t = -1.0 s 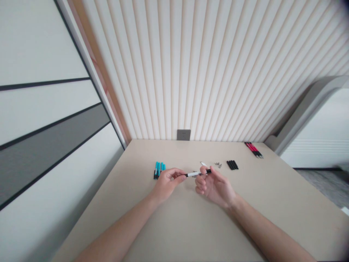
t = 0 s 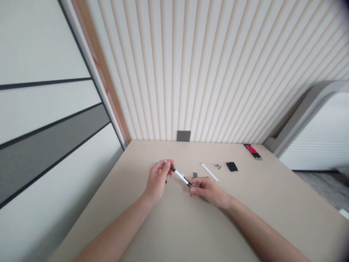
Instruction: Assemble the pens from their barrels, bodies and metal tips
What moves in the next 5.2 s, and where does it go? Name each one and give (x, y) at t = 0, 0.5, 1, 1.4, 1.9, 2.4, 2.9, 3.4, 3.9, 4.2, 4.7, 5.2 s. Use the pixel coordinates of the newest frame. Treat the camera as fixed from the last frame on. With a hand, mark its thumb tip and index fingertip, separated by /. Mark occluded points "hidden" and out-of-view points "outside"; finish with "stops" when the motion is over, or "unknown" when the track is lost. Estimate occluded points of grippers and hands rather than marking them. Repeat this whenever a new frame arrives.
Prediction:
white pen body with black clip: (183, 178) (188, 175) (196, 181) (206, 173) (229, 173) (227, 176) (203, 174) (192, 177) stops
black pen grip barrel: (172, 168) (176, 170) (186, 184) (194, 182) (217, 182) (214, 183) (190, 181) (180, 177) (179, 177) (181, 179) (180, 175) (181, 176)
silver metal pen tip: (166, 162) (169, 167) (184, 173) (196, 179) (212, 185) (208, 186) hidden hidden hidden hidden hidden hidden
left hand: (170, 163)/(174, 164) (174, 168)/(178, 165) (184, 188)/(192, 184) (190, 188)/(197, 180) (192, 189)/(197, 190) (194, 189)/(197, 190) (190, 185)/(191, 184) (176, 179)/(179, 182) (177, 179)/(176, 183) (177, 176)/(173, 188) (176, 176)/(173, 184) (177, 176)/(173, 184)
right hand: (190, 191)/(186, 191) (194, 180)/(191, 178) (201, 184)/(195, 184) (216, 168)/(213, 168) (237, 160)/(240, 175) (238, 161)/(236, 177) (215, 165)/(204, 172) (201, 181)/(193, 178) (199, 180)/(193, 179) (202, 179)/(195, 176) (200, 175)/(194, 171) (198, 178)/(193, 171)

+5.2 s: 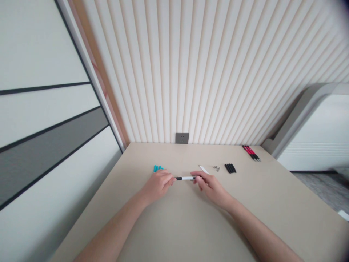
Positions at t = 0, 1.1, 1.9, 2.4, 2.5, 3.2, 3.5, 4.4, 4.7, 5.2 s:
white pen body with black clip: (190, 178) (193, 181) (202, 171) (207, 176) (207, 177) (197, 176) (195, 178) (187, 176) stops
thin white ink refill: hidden hidden (179, 170) (182, 174) (182, 174) (183, 175) (183, 177) hidden hidden hidden
left hand: (175, 179)/(171, 187) (180, 187)/(181, 181) (171, 176)/(174, 175) (175, 178)/(177, 178) (175, 178)/(177, 178) (175, 178)/(178, 178) (176, 180)/(179, 180) (178, 179)/(178, 178) (179, 181)/(179, 180) (179, 182)/(177, 179)
right hand: (196, 180)/(191, 174) (194, 184)/(193, 183) (204, 172)/(198, 172) (206, 177)/(202, 175) (206, 178)/(203, 176) (196, 180)/(193, 178) (196, 181)/(192, 179) (200, 172)/(190, 174) (200, 176)/(191, 178) (197, 177)/(192, 174)

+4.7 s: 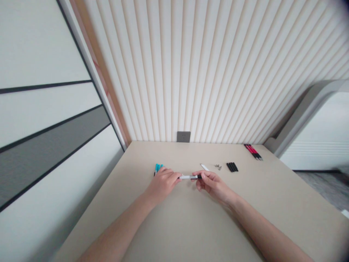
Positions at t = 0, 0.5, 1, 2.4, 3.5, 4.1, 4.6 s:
white pen body with black clip: (190, 177) (190, 176) (190, 181) (191, 180) (184, 187) stops
left hand: (181, 179)/(181, 179) (181, 180)/(179, 177) (182, 185)/(183, 179) (179, 173)/(176, 169) (181, 173)/(188, 173) (187, 190)/(184, 189) (186, 189)/(185, 187)
right hand: (202, 175)/(193, 176) (199, 175)/(194, 173) (198, 175)/(199, 190) (197, 181)/(199, 192) (188, 190)/(185, 207) (191, 185)/(196, 199) (191, 186)/(191, 189)

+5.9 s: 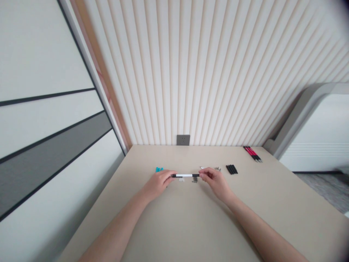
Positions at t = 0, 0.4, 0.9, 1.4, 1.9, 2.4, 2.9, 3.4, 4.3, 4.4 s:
white pen body with black clip: (182, 175) (182, 175) (180, 172) (176, 165) (177, 165) (177, 167) (179, 168) (180, 170) (181, 172) (181, 173)
black pen grip barrel: (196, 175) (195, 174) (194, 173) (189, 161) (190, 163) (190, 166) (192, 168) (193, 170) (194, 173) (194, 173)
left hand: (174, 178)/(178, 175) (174, 177)/(177, 174) (172, 174)/(176, 172) (168, 168)/(171, 167) (169, 168)/(172, 167) (170, 169)/(174, 169) (171, 170)/(174, 170) (172, 171)/(175, 171) (173, 172)/(176, 172) (174, 174)/(177, 173)
right hand: (200, 174)/(199, 174) (200, 175)/(198, 170) (200, 174)/(198, 173) (201, 177)/(198, 179) (197, 183)/(195, 185) (193, 186)/(193, 189) (205, 171)/(203, 171) (204, 172)/(200, 173) (203, 174)/(199, 174) (202, 175)/(199, 175)

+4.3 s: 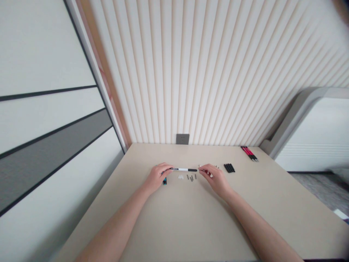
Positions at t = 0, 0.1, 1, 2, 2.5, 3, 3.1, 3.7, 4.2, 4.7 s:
silver metal pen tip: hidden hidden hidden hidden hidden (202, 165) (202, 167) (199, 178) stops
right hand: (201, 172)/(198, 172) (201, 173)/(197, 173) (202, 171)/(198, 169) (203, 170)/(201, 168) (202, 171)/(199, 169) (207, 165)/(203, 165) (206, 167)/(203, 167) (202, 177)/(200, 167) (201, 171)/(197, 177) (196, 175)/(194, 175)

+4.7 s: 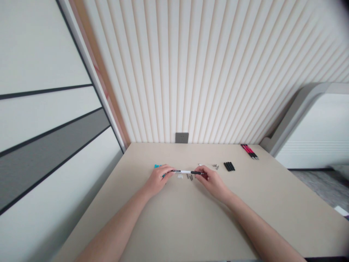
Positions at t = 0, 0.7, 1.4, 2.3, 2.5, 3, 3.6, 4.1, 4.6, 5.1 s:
white pen body with black clip: (183, 172) (177, 164) (191, 180) (184, 171) (185, 175) (180, 165) (177, 164) (181, 170) stops
black pen grip barrel: (196, 172) (202, 164) (192, 173) (196, 169) (194, 173) (198, 169) (204, 165) (197, 171) stops
thin white ink refill: hidden (193, 162) (185, 175) (186, 167) (187, 170) (192, 167) (194, 163) (193, 169) stops
small metal spring: hidden hidden hidden (202, 186) (200, 184) (196, 180) stops
left hand: (174, 172)/(178, 173) (170, 167)/(172, 167) (183, 180)/(187, 180) (175, 172)/(178, 175) (177, 175)/(179, 177) (172, 168)/(175, 169) (169, 166)/(171, 166) (174, 172)/(176, 171) (172, 170)/(175, 170) (174, 172)/(175, 176)
right hand: (196, 175)/(194, 175) (207, 163)/(204, 165) (197, 172)/(194, 174) (200, 169)/(197, 169) (198, 172)/(194, 170) (203, 167)/(201, 170) (208, 163)/(206, 166) (202, 170)/(198, 171) stops

